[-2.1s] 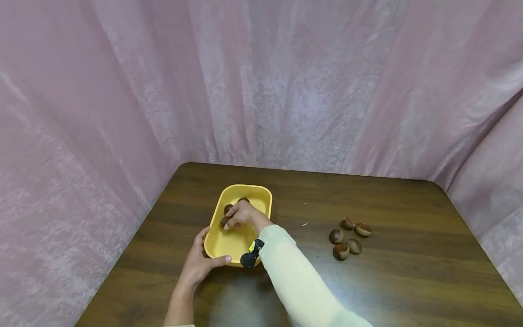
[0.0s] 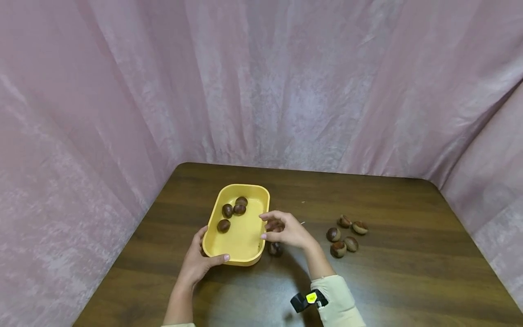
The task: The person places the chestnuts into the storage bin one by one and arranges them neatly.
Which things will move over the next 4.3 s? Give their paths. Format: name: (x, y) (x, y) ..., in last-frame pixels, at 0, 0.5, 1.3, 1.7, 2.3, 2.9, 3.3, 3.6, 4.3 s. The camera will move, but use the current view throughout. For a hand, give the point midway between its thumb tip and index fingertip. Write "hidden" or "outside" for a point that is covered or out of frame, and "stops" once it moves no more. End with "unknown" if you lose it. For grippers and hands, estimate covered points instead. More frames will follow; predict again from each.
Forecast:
brown chestnut: (274, 234) (274, 234) (274, 234) (274, 234) (274, 234) (275, 236) (283, 235) (282, 228) (275, 216)
right hand: (259, 226) (273, 229) (281, 231) (276, 231) (274, 234) (272, 237) (280, 236) (280, 230) (271, 218)

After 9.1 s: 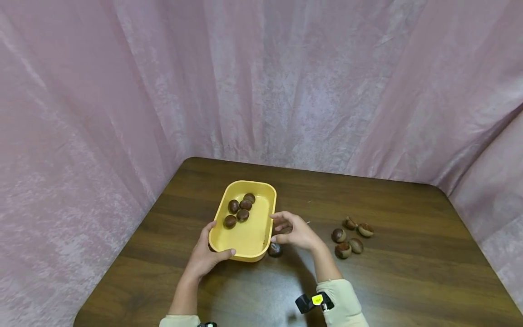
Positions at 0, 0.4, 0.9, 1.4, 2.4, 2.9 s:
dark glossy chestnut: (275, 249) (275, 249) (275, 249) (275, 250) (290, 232) (270, 218)
right hand: (269, 228) (276, 235) (274, 248) (272, 250) (286, 234) (269, 222)

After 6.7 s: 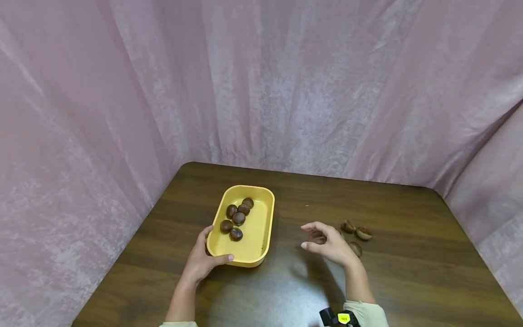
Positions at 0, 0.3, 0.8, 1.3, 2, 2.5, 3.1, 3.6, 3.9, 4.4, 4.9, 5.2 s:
tan-brown chestnut: (356, 249) (356, 249) (356, 249) (356, 249) (356, 249) (356, 249) (355, 249) (335, 239) (323, 231) (306, 224) (290, 216) (280, 209)
right hand: (299, 236) (313, 241) (335, 244) (350, 245) (351, 246) (352, 248) (350, 248) (331, 240) (319, 230) (301, 226) (286, 217) (277, 210)

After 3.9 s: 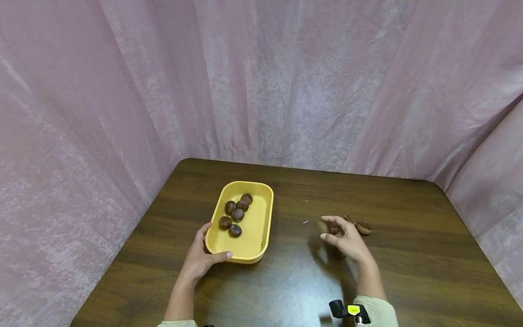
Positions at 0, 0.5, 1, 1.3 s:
tan-brown chestnut: (323, 227) (305, 221) (289, 213) (279, 206)
right hand: (318, 226) (300, 222) (285, 213) (276, 206)

